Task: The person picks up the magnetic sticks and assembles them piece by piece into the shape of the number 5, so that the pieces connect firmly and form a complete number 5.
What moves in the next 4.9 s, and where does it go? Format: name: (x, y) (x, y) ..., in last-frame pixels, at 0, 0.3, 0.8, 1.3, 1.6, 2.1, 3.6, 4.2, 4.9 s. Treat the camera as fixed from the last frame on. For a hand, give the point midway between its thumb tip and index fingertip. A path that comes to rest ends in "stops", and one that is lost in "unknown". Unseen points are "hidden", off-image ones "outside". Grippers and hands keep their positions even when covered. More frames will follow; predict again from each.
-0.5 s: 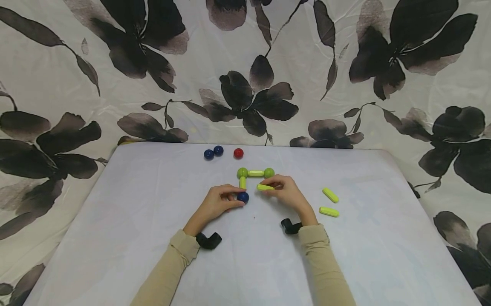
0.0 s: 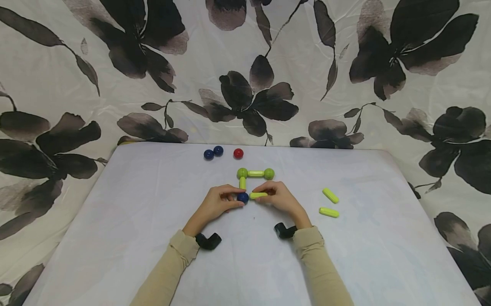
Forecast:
red magnetic ball: (238, 153) (238, 153) (238, 153) (238, 153) (238, 153) (238, 153) (238, 154) (244, 157) (258, 145)
right hand: (248, 195) (247, 196) (248, 196) (248, 196) (247, 196) (247, 195) (231, 156) (236, 158) (247, 147)

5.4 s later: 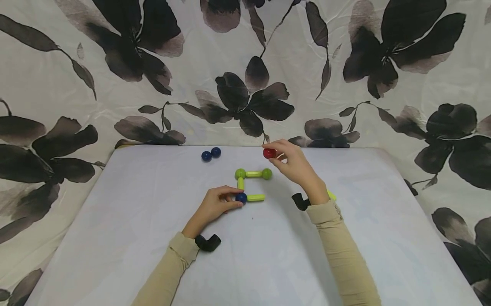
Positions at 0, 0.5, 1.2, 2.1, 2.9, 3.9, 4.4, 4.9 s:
red magnetic ball: (269, 152) (280, 167) (273, 189) (270, 196) stops
right hand: (259, 153) (270, 166) (264, 189) (259, 197) (259, 197) (259, 197) (282, 190) (318, 206)

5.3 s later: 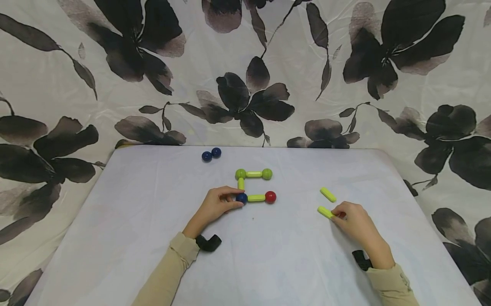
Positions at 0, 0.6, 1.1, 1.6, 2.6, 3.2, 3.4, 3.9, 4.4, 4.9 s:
lime green magnetic stick: (327, 213) (322, 211) (303, 191) (282, 191) (273, 210) stops
right hand: (323, 216) (315, 215) (297, 193) (274, 187) (264, 202) (264, 195) (267, 187) (261, 194) stops

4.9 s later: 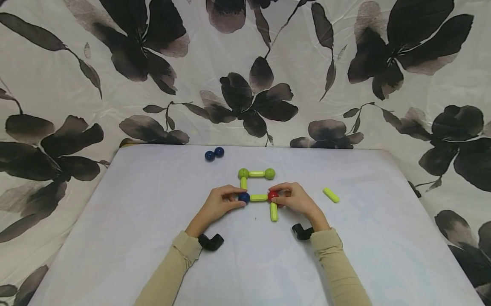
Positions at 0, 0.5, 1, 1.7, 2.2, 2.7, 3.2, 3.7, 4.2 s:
left hand: (239, 197) (239, 196) (239, 195) (239, 196) (239, 196) (239, 195) (220, 174) (206, 152) (205, 158)

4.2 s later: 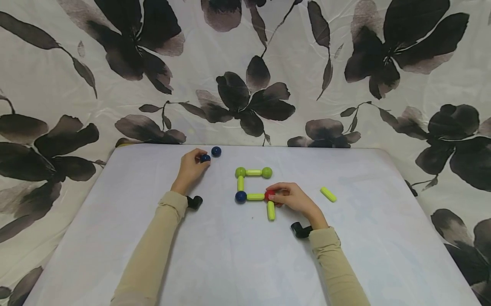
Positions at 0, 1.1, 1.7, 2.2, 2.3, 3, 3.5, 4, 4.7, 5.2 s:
dark blue magnetic ball: (205, 159) (221, 214) (257, 228) (271, 227) (272, 226) stops
left hand: (202, 157) (217, 215) (255, 229) (270, 228) stops
right hand: (261, 193) (261, 193) (261, 193) (261, 193) (261, 193) (261, 193) (261, 193) (262, 193) (262, 192) (292, 181)

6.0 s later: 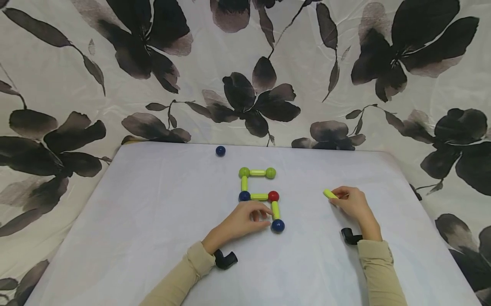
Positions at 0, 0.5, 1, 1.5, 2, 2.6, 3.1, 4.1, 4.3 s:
lime green magnetic stick: (332, 196) (330, 195) (312, 185) (278, 190) (262, 223) stops
left hand: (263, 217) (241, 193) (241, 196) (241, 195) (241, 196) (241, 196) (240, 195) (220, 163) (216, 153)
right hand: (322, 196) (320, 195) (303, 185) (268, 191) (254, 223) (254, 226) (251, 226) (257, 224) (258, 224)

